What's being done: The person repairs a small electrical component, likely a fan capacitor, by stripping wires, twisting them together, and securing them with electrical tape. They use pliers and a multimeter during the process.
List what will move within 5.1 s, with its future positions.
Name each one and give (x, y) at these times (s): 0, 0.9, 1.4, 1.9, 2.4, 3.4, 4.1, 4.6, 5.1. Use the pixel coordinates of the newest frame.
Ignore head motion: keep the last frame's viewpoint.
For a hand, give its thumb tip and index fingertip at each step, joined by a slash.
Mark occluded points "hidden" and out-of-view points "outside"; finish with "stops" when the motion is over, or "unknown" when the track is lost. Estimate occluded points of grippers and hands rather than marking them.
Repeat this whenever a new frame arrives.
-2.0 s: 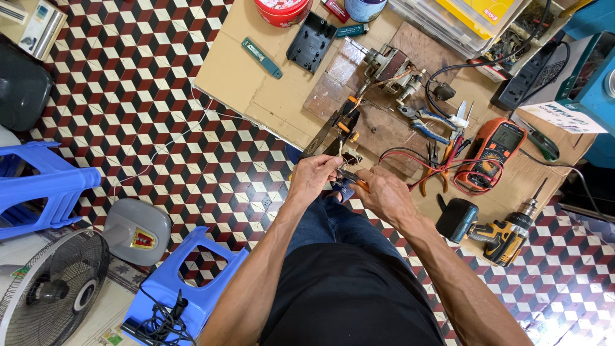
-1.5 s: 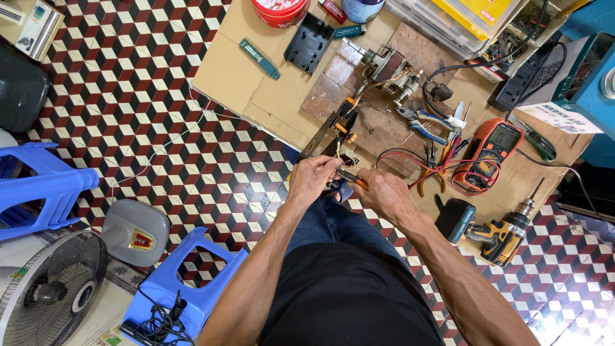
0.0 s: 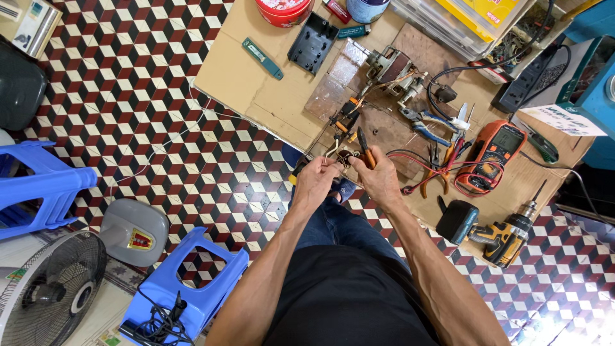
orange-handled cutting pliers: (366, 151) (378, 185) (372, 186) (356, 171) (358, 168) (376, 157) (358, 228) (392, 267) outside
black power cord: hidden hidden hidden hidden hidden hidden (327, 221) (270, 239) outside
left hand: (337, 166)/(336, 166) (333, 160)/(340, 160) (333, 157)/(339, 159) (336, 155)/(337, 156) (338, 155)/(339, 158) (334, 167)/(334, 164) (274, 173)/(284, 169) (74, 169)/(99, 168) (442, 325)/(443, 320)
right hand: (351, 158)/(360, 163) (377, 197)/(385, 198) (370, 193)/(374, 201) (356, 178)/(361, 186) (354, 173)/(357, 180) (362, 163)/(365, 171) (348, 238)/(355, 236) (381, 269)/(385, 270) outside

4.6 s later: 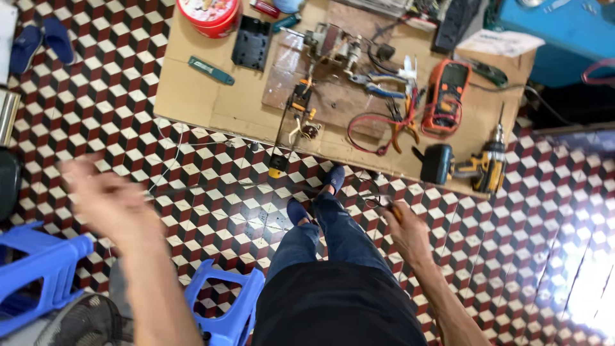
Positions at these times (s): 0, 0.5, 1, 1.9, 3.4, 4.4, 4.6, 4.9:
orange-handled cutting pliers: (393, 209) outside outside (406, 186) (337, 119) (376, 103) (357, 108) (311, 130)
small white and brown rotary switch: (309, 131) (309, 131) (309, 131) (309, 131) (289, 127) (271, 129) stops
black power cord: (264, 185) outside outside (550, 221) hidden hidden hidden hidden
left hand: (77, 175)/(98, 172) (450, 239)/(451, 238) outside (314, 156)/(303, 148) (287, 127)/(288, 117) (264, 128)/(270, 124) (264, 127)/(270, 122) (271, 126)/(271, 122)
right hand: (383, 212)/(388, 213) outside outside (398, 194)/(397, 199) (333, 127)/(338, 142) (367, 112)/(388, 109) (353, 114)/(366, 125) (307, 137)/(305, 137)

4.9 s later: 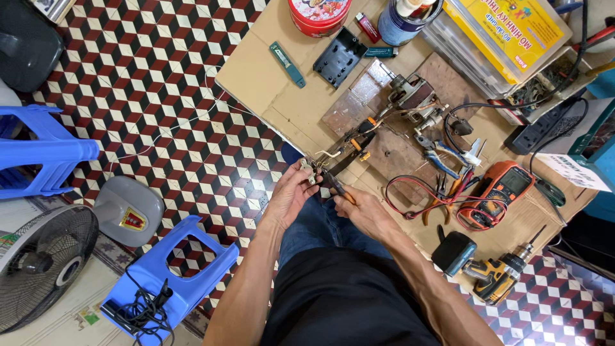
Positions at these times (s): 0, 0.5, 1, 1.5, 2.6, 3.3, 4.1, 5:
orange-handled cutting pliers: (342, 191) (334, 188) (336, 183) (336, 181) (336, 181) (332, 185) (339, 180) (336, 178)
right hand: (336, 199)/(333, 193) (325, 192)/(327, 195) (328, 187)/(329, 192) (327, 185)/(328, 184) (330, 183)/(337, 187) (327, 199)/(336, 198) (332, 188)/(336, 192) (326, 182)/(333, 195)

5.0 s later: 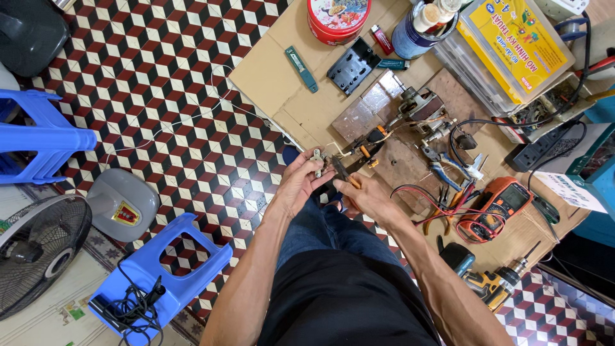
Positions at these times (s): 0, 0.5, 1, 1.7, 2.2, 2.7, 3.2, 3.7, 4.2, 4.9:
orange-handled cutting pliers: (347, 177) (347, 192) (345, 193) (340, 188) (340, 184) (338, 180) (332, 180) (402, 180) (409, 178) (409, 178)
small white and brown rotary switch: (318, 161) (314, 170) (313, 173) (312, 170) (312, 169) (311, 168) (307, 166) (281, 123) (386, 146) (438, 261)
left hand: (318, 163)/(322, 149) (312, 168)/(316, 158) (311, 169)/(313, 160) (307, 161)/(311, 158) (308, 160)/(312, 155) (310, 159)/(312, 154) (305, 155)/(308, 150) (277, 108)/(288, 117) (375, 144)/(391, 133) (450, 310)/(487, 251)
right hand: (338, 180)/(343, 193) (342, 199)/(351, 216) (341, 198)/(342, 211) (333, 183)/(335, 204) (332, 179)/(338, 203) (335, 184)/(336, 198) (325, 179)/(325, 194) (391, 186)/(415, 183) (390, 190)/(390, 181) (436, 271)/(432, 236)

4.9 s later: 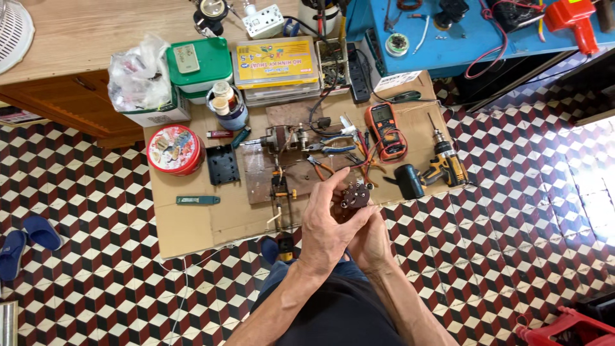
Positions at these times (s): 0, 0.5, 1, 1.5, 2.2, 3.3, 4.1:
small white and brown rotary switch: (354, 197) (428, 195) (402, 186) (370, 183) (352, 189) (300, 200) (208, 156)
left hand: (372, 211)/(347, 172) (438, 210)/(419, 165) (392, 183)/(394, 181) (353, 176)/(363, 183) (350, 180)/(347, 174) (299, 203)/(299, 202) (206, 159)/(212, 165)
right hand: (369, 198)/(347, 188) (416, 187)/(413, 198) (404, 178)/(402, 192) (376, 184)/(376, 176) (363, 190)/(362, 194) (316, 207)/(318, 205) (301, 236)/(310, 230)

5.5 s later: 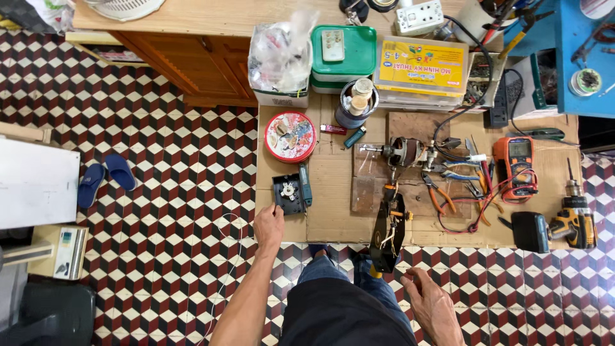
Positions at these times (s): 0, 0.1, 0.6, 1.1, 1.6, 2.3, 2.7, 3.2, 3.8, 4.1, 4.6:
black fan housing with yellow knobs: (388, 231) (388, 231) (388, 231) (391, 224) (390, 225) (414, 232) (415, 226) (420, 227) (418, 226) (428, 252) (464, 278)
metal fan motor: (407, 153) (407, 153) (407, 153) (407, 153) (407, 153) (407, 153) (407, 153) (404, 134) (399, 131) (399, 131) (401, 137)
black plastic cover plate: (288, 194) (288, 193) (283, 175) stops
left hand: (279, 207)/(277, 204) (278, 204)/(275, 204) (278, 200)/(271, 189) (390, 228)/(380, 202) (387, 227)/(384, 197) (381, 169)/(376, 166) (391, 163)/(392, 168) (404, 139)/(388, 152) (403, 139)/(390, 154) (401, 134)/(388, 152) (402, 142)/(386, 158)
right hand: (405, 279)/(409, 276) (407, 281)/(411, 277) (415, 283)/(419, 276) (414, 277)/(416, 272) (394, 230)/(399, 216) (429, 225)/(412, 219) (432, 221)/(419, 214) (437, 221)/(424, 214) (424, 225)/(429, 213) (449, 241)/(426, 247) (458, 282)/(485, 274)

